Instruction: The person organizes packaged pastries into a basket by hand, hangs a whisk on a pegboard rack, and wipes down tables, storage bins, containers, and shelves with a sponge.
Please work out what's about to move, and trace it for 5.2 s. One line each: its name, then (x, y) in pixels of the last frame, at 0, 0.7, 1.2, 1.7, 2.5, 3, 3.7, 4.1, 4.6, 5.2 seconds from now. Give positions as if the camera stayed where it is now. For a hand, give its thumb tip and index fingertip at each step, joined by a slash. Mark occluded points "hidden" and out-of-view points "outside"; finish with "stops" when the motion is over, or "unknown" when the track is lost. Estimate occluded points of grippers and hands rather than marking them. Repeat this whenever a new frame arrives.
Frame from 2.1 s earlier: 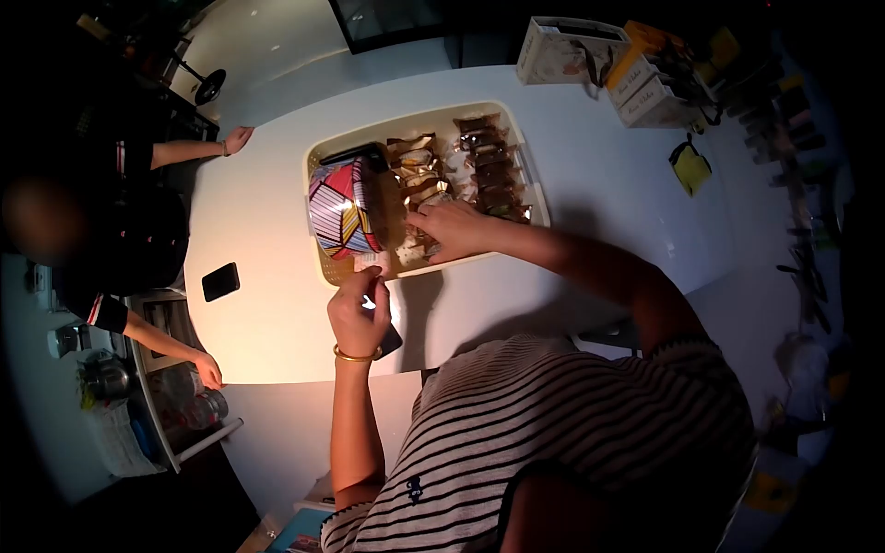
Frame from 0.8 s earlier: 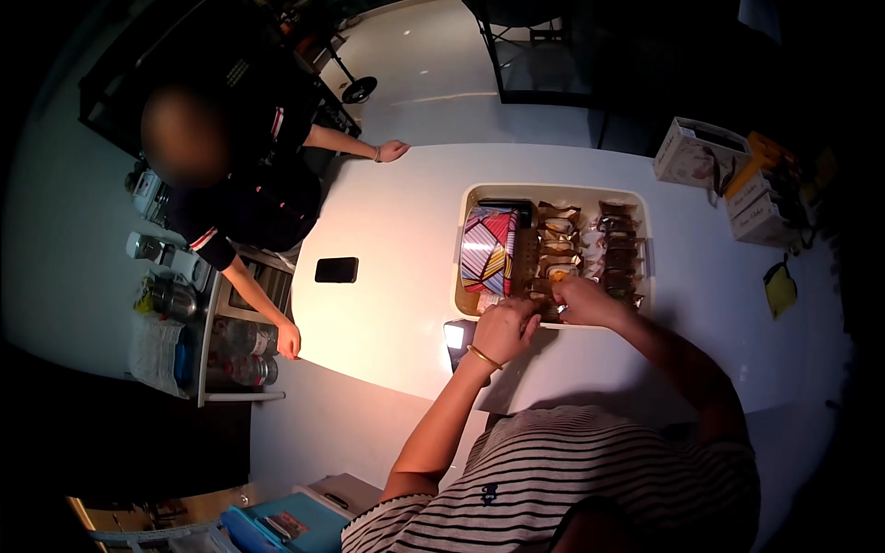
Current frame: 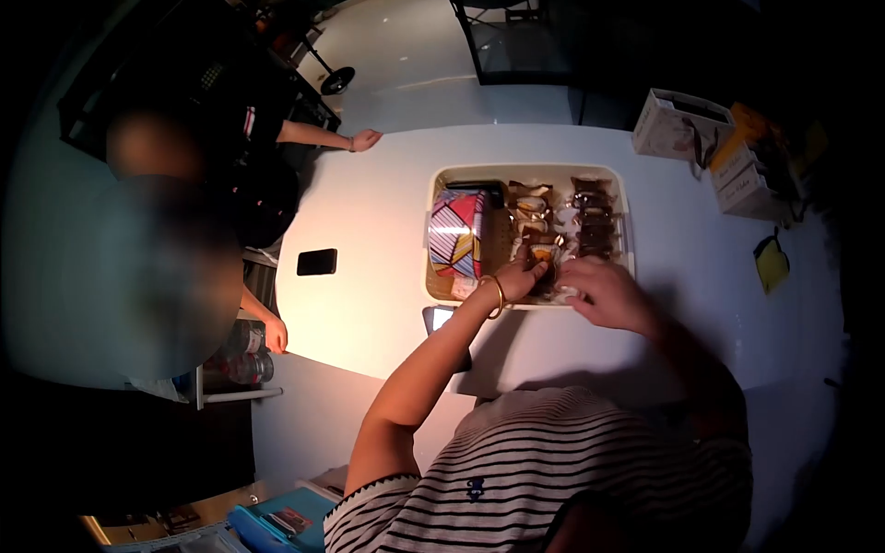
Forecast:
cream plastic basket: (528, 235) (525, 245) (535, 252) (535, 255) (527, 266) (531, 292) (581, 270) (539, 305) (529, 324) (529, 324)
gold-wrapped pastry: (545, 282) (541, 291) (544, 296) (549, 295) (615, 303) (640, 286) hidden hidden hidden hidden
wire whisk attachment: hidden hidden hidden hidden hidden hidden hidden hidden (629, 149) (636, 117)
red silicone spatula: hidden hidden hidden hidden hidden hidden (703, 159) (703, 159) (676, 156) (671, 93)
left hand: (549, 261)/(524, 243) (421, 249)/(422, 242) (436, 281)/(431, 260) (433, 306)/(427, 275) (498, 428)/(458, 401) (592, 475)/(550, 473) (707, 448)/(711, 441) (643, 510)/(600, 500) (671, 173)/(660, 162) (652, 110)/(646, 121)
right hand: (575, 302)/(572, 291) (615, 272)/(625, 255) (620, 289)/(626, 274) (635, 255)/(634, 244) (612, 163)/(610, 168) (570, 132)/(573, 140) (581, 84)/(552, 83) (582, 84)/(571, 103) (657, 175)/(644, 158) (629, 109)/(627, 103)

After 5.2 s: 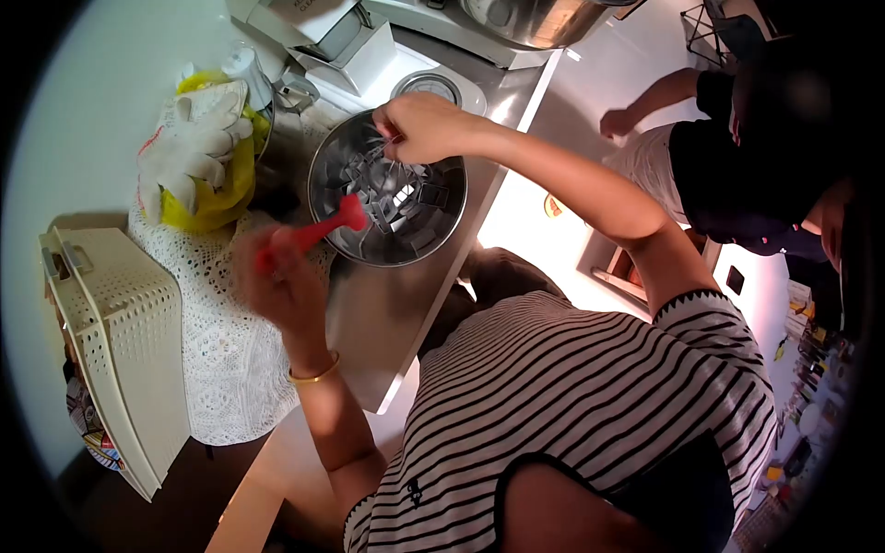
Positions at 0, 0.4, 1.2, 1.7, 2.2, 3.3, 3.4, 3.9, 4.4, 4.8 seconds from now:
wire whisk attachment: (391, 169) (351, 220) (575, 385) (694, 445) (731, 453) hidden hidden hidden hidden hidden
red silicone spatula: (315, 232) (246, 334) (480, 437) (687, 431) (731, 436) hidden hidden hidden hidden hidden
left hand: (278, 230)/(283, 231) (316, 285)/(246, 251) (473, 384)/(467, 355) (676, 427)/(694, 415) (723, 437)/(726, 434) unknown
right hand: (392, 150)/(400, 137) (330, 122)/(356, 115) (541, 334)/(535, 332) (669, 430)/(675, 419) (722, 463)/(725, 461) (730, 455)/(729, 453) (729, 452)/(728, 449) (743, 444)/(742, 441) stops

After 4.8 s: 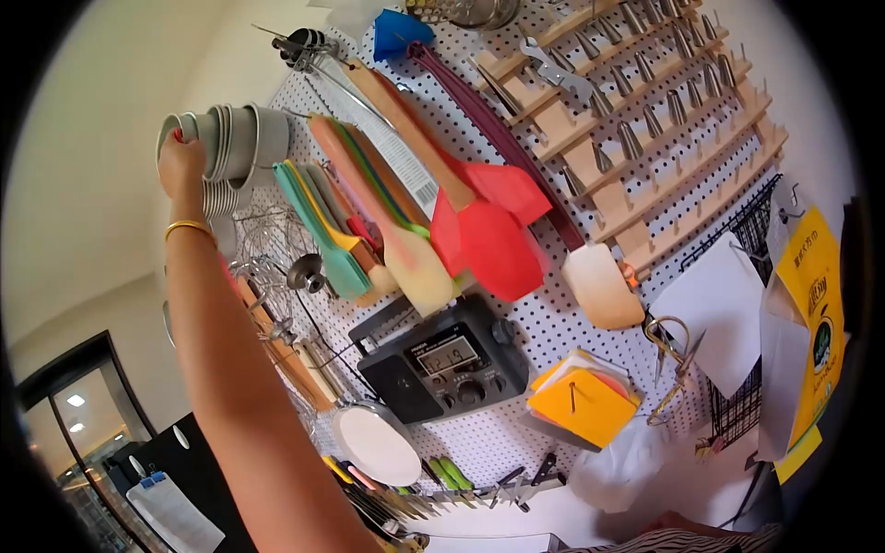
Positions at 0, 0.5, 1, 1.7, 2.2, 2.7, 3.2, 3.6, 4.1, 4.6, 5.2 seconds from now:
red silicone spatula: (178, 135) (214, 276) (329, 550) (259, 411) (249, 181) (374, 251) hidden hidden hidden hidden hidden
left hand: (188, 139)/(180, 133) (239, 244)/(236, 259) (343, 546)/outside (319, 461)/(258, 428) (284, 233)/(266, 195) (395, 253)/(352, 213) unknown
right hand: (640, 534)/(640, 535) (641, 534)/(641, 542) outside outside outside unknown

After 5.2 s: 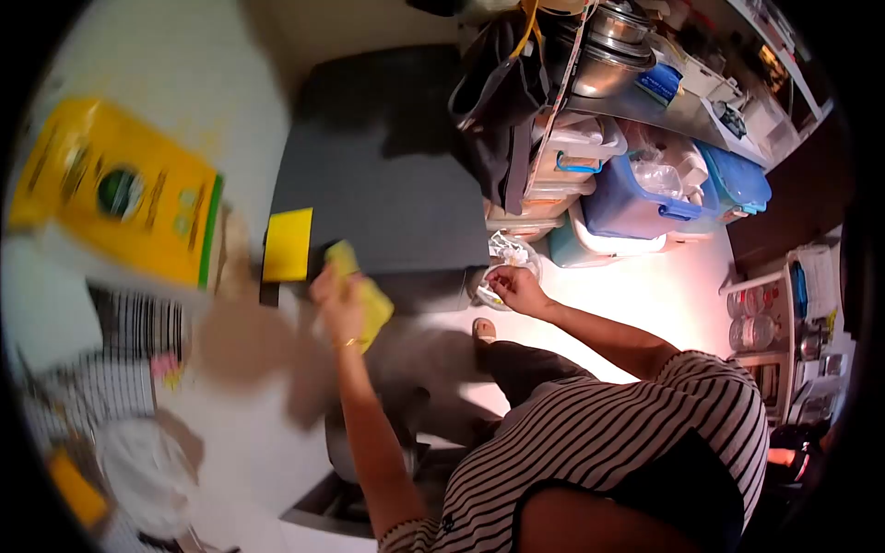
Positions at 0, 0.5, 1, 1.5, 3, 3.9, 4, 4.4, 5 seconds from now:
yellow cleaning cloth with black trim: (357, 294) (418, 117) (384, 60) (300, 210) (429, 146) (549, 111) (567, 110) (588, 108) (557, 83)
blue carton: (661, 80) (661, 80) (661, 80) (661, 80) (661, 80) (661, 80) (661, 80) (639, 61) (621, 60)
left hand: (358, 288)/(344, 274) (429, 117)/(425, 101) (391, 58)/(383, 50) (314, 197)/(288, 189) (446, 142)/(448, 126) (566, 129)/(559, 108) (589, 134)/(580, 110) (605, 121)/(598, 108) (567, 99)/(561, 86)
right hand: (493, 284)/(490, 280) (432, 202)/(431, 170) (406, 181)/(415, 161) (411, 175)/(413, 150) (446, 174)/(456, 161) (604, 316)/(601, 314) (617, 282)/(615, 283) (608, 83)/(619, 66) (611, 61)/(611, 61)

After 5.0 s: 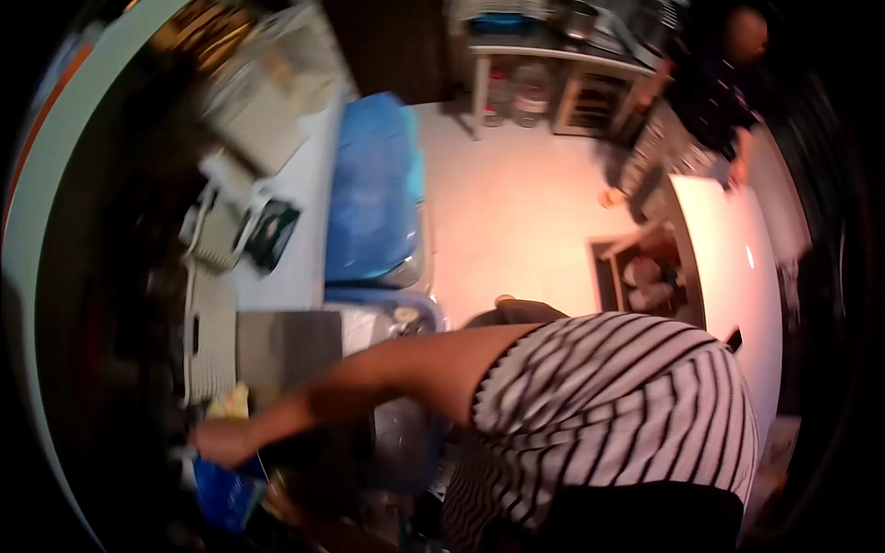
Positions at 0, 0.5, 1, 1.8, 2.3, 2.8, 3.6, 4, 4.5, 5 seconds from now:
yellow cleaning cloth with black trim: (274, 498) (247, 395) (264, 360) (334, 171) (319, 215) (381, 309) (432, 512) (415, 495) (456, 490) (438, 517)
blue carton: (225, 491) (228, 493) (244, 491) (267, 486) stops
yellow and white bag: (228, 406) (221, 427) (231, 452) stops
dark green tissue pack: (272, 234) (272, 234) (256, 236) (238, 306) (258, 357) stops
translucent blue bin lid: (372, 187) (372, 187) (372, 187) (372, 187) (376, 186) (378, 223) (403, 394) (388, 395) (391, 380) (407, 394)
left hand: (291, 477)/(271, 478) (282, 370)/(250, 378) (293, 332)/(257, 321) (330, 194)/(317, 191) (341, 214)/(336, 204) (373, 298)/(361, 319) (413, 509)/(405, 506) (400, 494)/(393, 504) (424, 501)/(424, 489) (435, 503)/(414, 508)
right hand: (219, 462)/(215, 454) (217, 481)/(214, 468) (277, 241)/(264, 227) (256, 283)/(244, 285) (380, 104)/(383, 86) (386, 128)/(385, 121) (414, 297)/(408, 283) (402, 310)/(408, 285) (384, 288)/(380, 265) (379, 319)/(362, 307)

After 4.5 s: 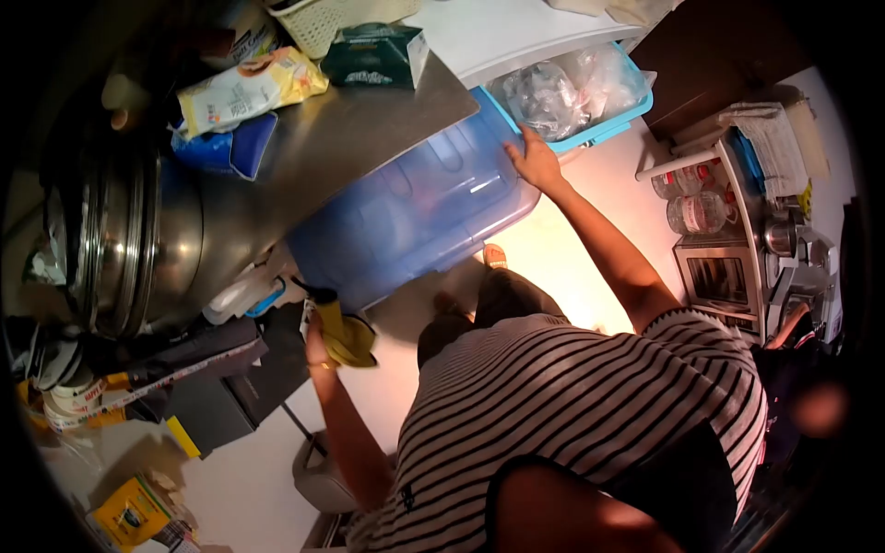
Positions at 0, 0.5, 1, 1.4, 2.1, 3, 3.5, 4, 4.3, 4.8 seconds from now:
yellow cleaning cloth with black trim: (343, 332) (309, 332) (306, 334) (307, 339) (340, 333) (357, 290) (362, 292) (360, 287) (353, 288) (348, 285)
translucent blue bin lid: (412, 205) (392, 238) (319, 226) (317, 245) (379, 234) (389, 199) (397, 192) (404, 197) (402, 197) (387, 183)
left hand: (314, 308)/(325, 300) (323, 319)/(303, 303) (332, 316)/(305, 295) (327, 315)/(300, 297) (316, 311)/(316, 308) (393, 288)/(378, 247) (405, 290)/(397, 246) (405, 287)/(399, 252) (396, 287)/(391, 253) (380, 294)/(384, 251)
right hand: (509, 147)/(525, 134) (479, 157)/(479, 135) (435, 201)/(433, 173) (445, 163)/(446, 141) (539, 202)/(539, 182) (491, 157)/(510, 145) (448, 237)/(444, 236) (458, 231)/(461, 225) (477, 219)/(477, 220) (472, 214)/(468, 223)

